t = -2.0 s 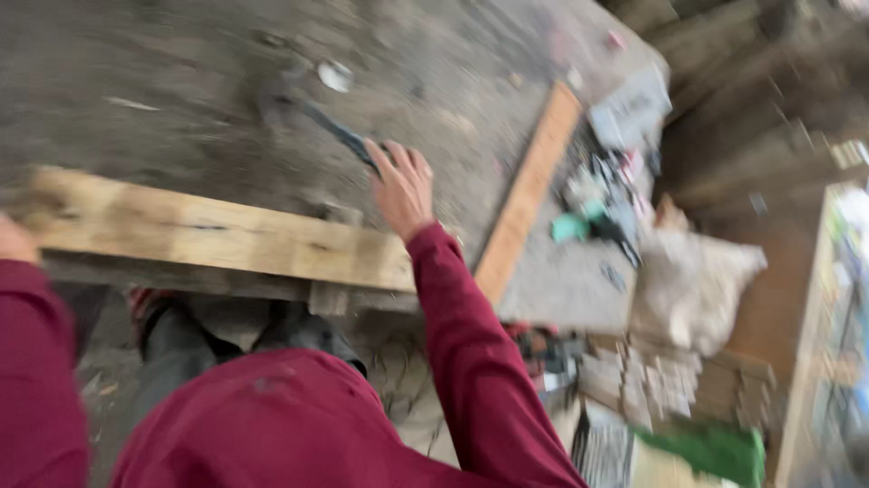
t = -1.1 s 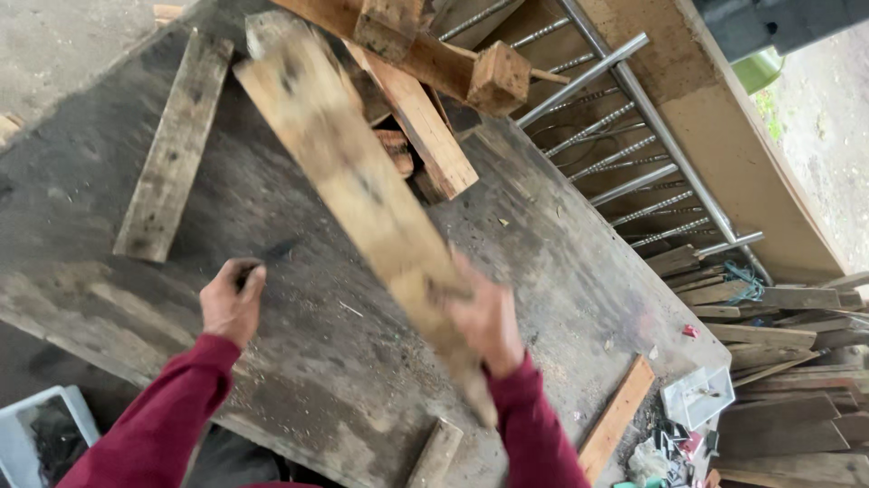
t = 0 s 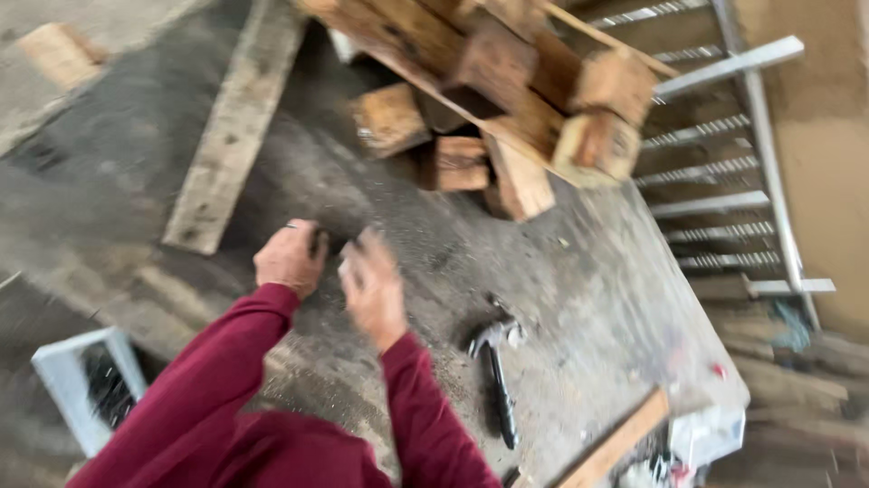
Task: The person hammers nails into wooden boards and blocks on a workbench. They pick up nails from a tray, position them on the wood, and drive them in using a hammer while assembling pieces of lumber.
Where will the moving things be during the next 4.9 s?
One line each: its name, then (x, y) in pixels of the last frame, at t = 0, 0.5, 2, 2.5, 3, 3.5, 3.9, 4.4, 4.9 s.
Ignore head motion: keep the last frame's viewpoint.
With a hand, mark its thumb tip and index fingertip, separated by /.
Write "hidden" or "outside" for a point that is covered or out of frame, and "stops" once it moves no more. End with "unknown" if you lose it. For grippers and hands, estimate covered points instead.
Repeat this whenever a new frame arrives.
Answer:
pale plank with three attached blocks: (462, 95) (462, 95) (462, 95) (414, 97) (458, 62) (458, 62) hidden hidden hidden
golden-brown wooden block: (390, 119) (394, 123) (335, 324) stops
cracked reddish wooden block: (459, 163) (463, 159) (388, 315) stops
dark brown wooden block: (441, 114) (441, 114) (438, 132) (423, 227) (443, 253) (449, 255) (454, 308) (398, 357) (401, 385)
pale grey wooden block: (344, 46) (344, 46) hidden (326, 150) (332, 92) (364, 220) (381, 261) stops
left hand: (325, 234)/(315, 227) (383, 173)/(356, 107) (352, 97)/(338, 57) (339, 173)/(294, 130) (336, 111)/(319, 54) (355, 247)/(340, 183) (348, 283)/(357, 230) (259, 322)/(245, 284) (237, 307)/(251, 290)
right hand: (347, 271)/(358, 242) (436, 172)/(497, 163) (414, 167)/(473, 124) (406, 267)/(448, 213) (422, 280)/(468, 236) (426, 274)/(473, 238) (425, 322)/(478, 305) (385, 391)/(434, 384) (371, 410)/(417, 371)

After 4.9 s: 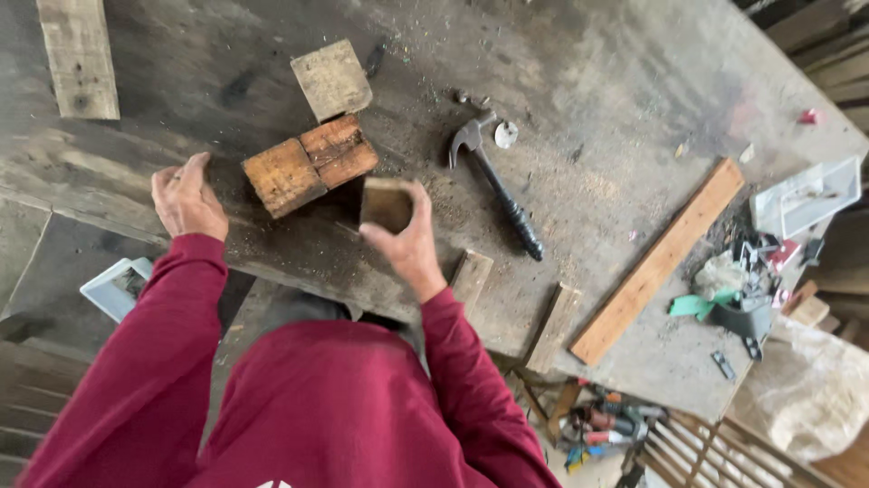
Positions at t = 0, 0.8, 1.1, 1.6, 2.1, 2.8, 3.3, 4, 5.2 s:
golden-brown wooden block: (284, 178) (295, 153) (281, 220) (273, 228) (272, 225) (314, 220) (330, 242) (356, 265) (349, 257)
dark brown wooden block: (387, 205) (410, 228) (415, 236) (427, 134) (413, 37) hidden hidden hidden hidden
pale grey wooden block: (331, 80) (331, 80) (331, 80) (331, 80) (348, 62) (419, 235) (416, 257) (394, 279) (446, 294)
left hand: (202, 177)/(205, 155) (310, 202)/(271, 119) (297, 254)/(240, 184) (306, 260)/(252, 187) (300, 261)/(254, 185) (325, 274)/(295, 179) (306, 278)/(330, 208) (335, 294)/(364, 231) (331, 290)/(351, 219)
right hand: (361, 236)/(399, 186) (397, 262)/(433, 208) (396, 268)/(457, 224) (394, 145)/(484, 132) (330, 65)/(387, 23) (397, 235)/(448, 202) (409, 290)/(437, 236) (393, 311)/(412, 261) (481, 314)/(445, 279)

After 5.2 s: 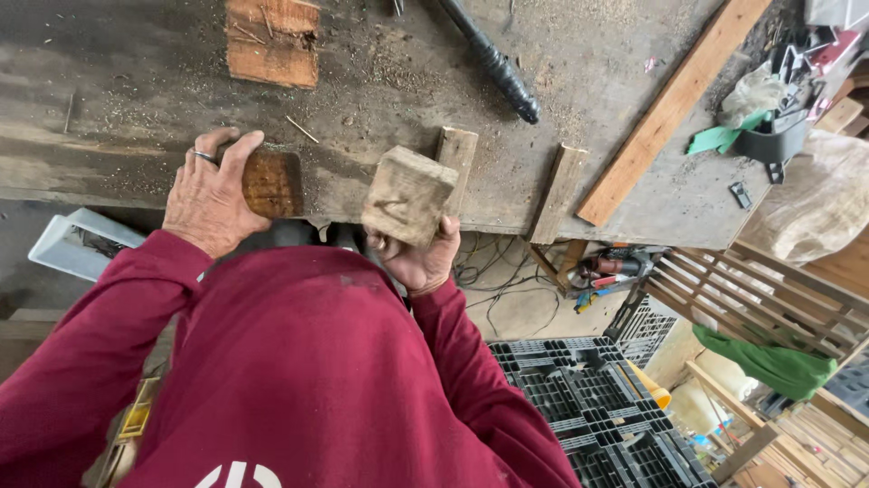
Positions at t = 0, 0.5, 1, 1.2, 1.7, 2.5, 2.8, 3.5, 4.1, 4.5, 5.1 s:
golden-brown wooden block: (270, 183) (274, 177) (276, 178) (277, 181) (281, 185) (302, 186) (310, 187) (408, 179) (411, 183) (385, 175) (400, 175)
cracked reddish wooden block: (273, 41) (273, 41) (273, 41) (273, 41) (273, 41) (273, 41) (273, 41) (273, 41) (273, 41) (257, 20) (362, 156)
pale grey wooden block: (409, 195) (390, 198) (338, 215) (338, 217) (342, 202) (355, 185) (359, 188) (525, 192) (532, 195) stops
left hand: (268, 223)/(256, 133) (272, 221)/(257, 133) (278, 219)/(261, 134) (278, 223)/(260, 135) (278, 223)/(268, 135) (291, 225)/(301, 140) (298, 226)/(308, 143) (403, 216)/(406, 140) (348, 160)/(280, 86) (314, 66)/outside (351, 195)/(375, 118)
right hand: (447, 218)/(399, 183) (423, 227)/(442, 181) (341, 260)/(373, 184) (338, 251)/(355, 191) (365, 206)/(363, 177) (358, 224)/(369, 153) (360, 232)/(374, 162) (521, 220)/(556, 167) (459, 233)/(499, 166) (377, 209)/(408, 142) (385, 206)/(419, 142)

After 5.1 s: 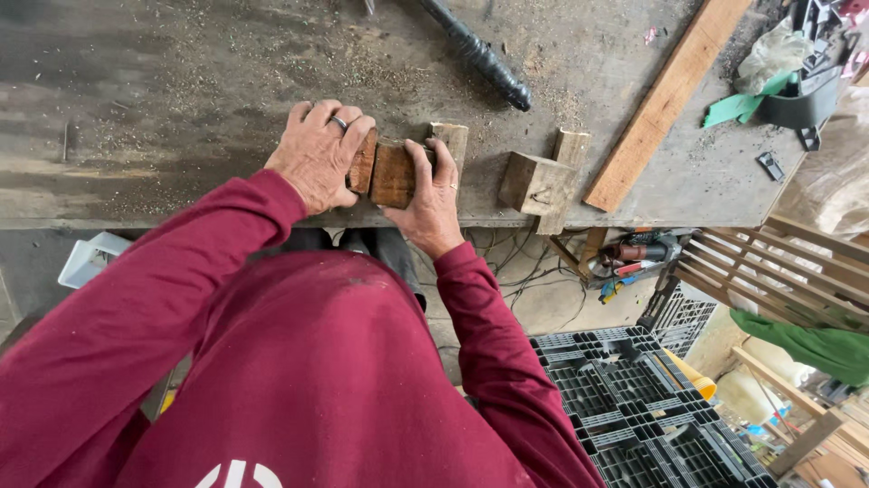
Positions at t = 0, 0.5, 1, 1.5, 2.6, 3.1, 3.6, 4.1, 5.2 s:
golden-brown wooden block: (394, 175) (391, 174) (390, 174) (389, 173) (387, 170) (401, 189) (408, 180) (406, 178) (346, 252)
cracked reddish wooden block: (356, 160) (340, 165) (331, 168) (308, 152) (332, 160) (338, 165) (354, 164) (352, 164) (395, 127)
left hand: (348, 199)/(364, 121) (360, 198)/(305, 68) (303, 201)/(280, 107) (336, 207)/(260, 142) (314, 205)/(306, 116) (321, 219)/(284, 99) (343, 206)/(349, 121) (336, 200)/(345, 126) (386, 173)/(372, 89)
right hand: (383, 207)/(409, 140) (381, 207)/(407, 140) (382, 206)/(407, 139) (383, 205)/(407, 135) (385, 204)/(400, 135) (387, 225)/(439, 141) (393, 207)/(429, 139) (395, 207)/(428, 141) (358, 273)/(356, 213)

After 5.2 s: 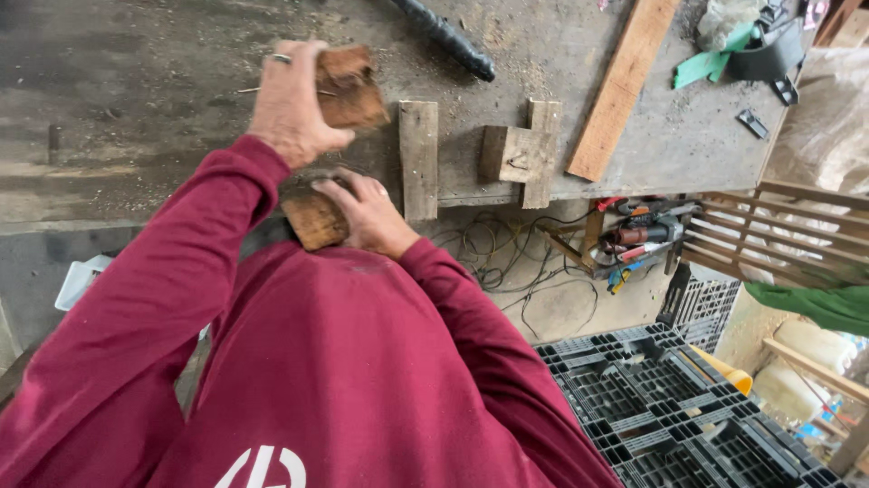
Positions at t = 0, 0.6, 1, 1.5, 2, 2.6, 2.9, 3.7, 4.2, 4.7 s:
long orange plank: (623, 85) (623, 85) (623, 85) (623, 85) (623, 85) (623, 85) (623, 85) (623, 85) (719, 20) (330, 51)
golden-brown wooden block: (314, 217) (319, 217) (306, 211) (317, 166) (317, 137) (321, 135) (318, 136) (411, 115) stops
cracked reddish wooden block: (349, 88) (390, 142) (385, 124) (377, 125) (364, 150) (374, 148) (368, 152) (374, 164) stops
left hand: (350, 140)/(322, 52) (360, 171)/(375, 104) (376, 181)/(382, 86) (328, 225)/(309, 148) (318, 195)/(312, 118) (322, 195)/(312, 115) (314, 196)/(306, 116) (489, 215)/(517, 157) (669, 175)/(669, 127) (428, 86)/(433, 101)
right hand: (334, 247)/(323, 182) (318, 233)/(313, 181) (309, 229)/(322, 199) (382, 115)/(385, 88) (367, 129)/(367, 115) (370, 173)/(383, 109) (386, 187)/(379, 120) (526, 146)/(562, 122) (630, 149)/(671, 125) (550, 148)/(545, 102)

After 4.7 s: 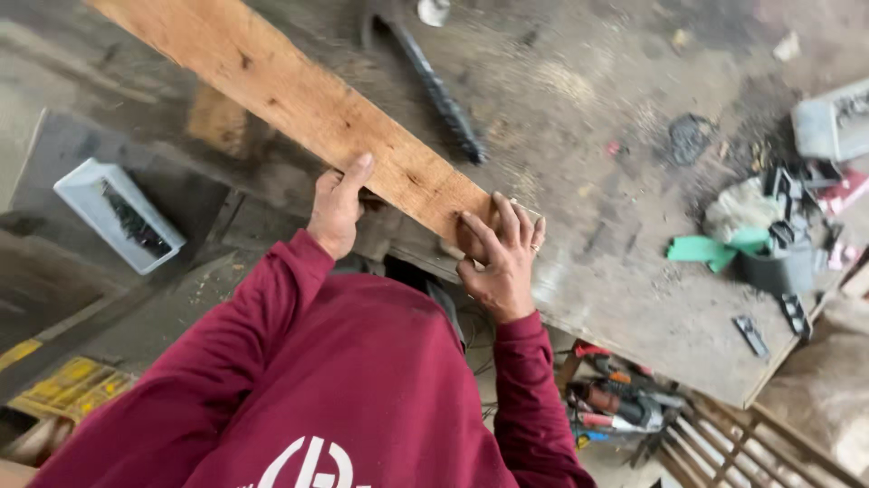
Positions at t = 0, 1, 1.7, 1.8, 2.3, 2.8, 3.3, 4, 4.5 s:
long orange plank: (299, 102) (348, 170) (353, 183) (350, 190) (355, 197) (375, 203) (369, 202) (368, 201) (260, 153)
pale grey wooden block: (459, 248) (459, 248) (449, 271) (448, 274) (441, 290) (468, 256) (467, 259) (476, 259) hidden
left hand: (366, 159)/(375, 175) (286, 163)/(295, 92) (282, 203)/(280, 174) (289, 211)/(279, 177) (441, 283)/(477, 221) (439, 274)/(475, 219) (437, 277)/(477, 221) (440, 280)/(478, 222) (441, 281)/(461, 220)
right hand: (466, 261)/(466, 217) (477, 266)/(491, 254) (489, 286)/(498, 279) (482, 289)/(494, 277) (447, 284)/(497, 236) (457, 275)/(495, 230) (454, 273)/(493, 229) (455, 276)/(498, 229) (443, 284)/(459, 279)

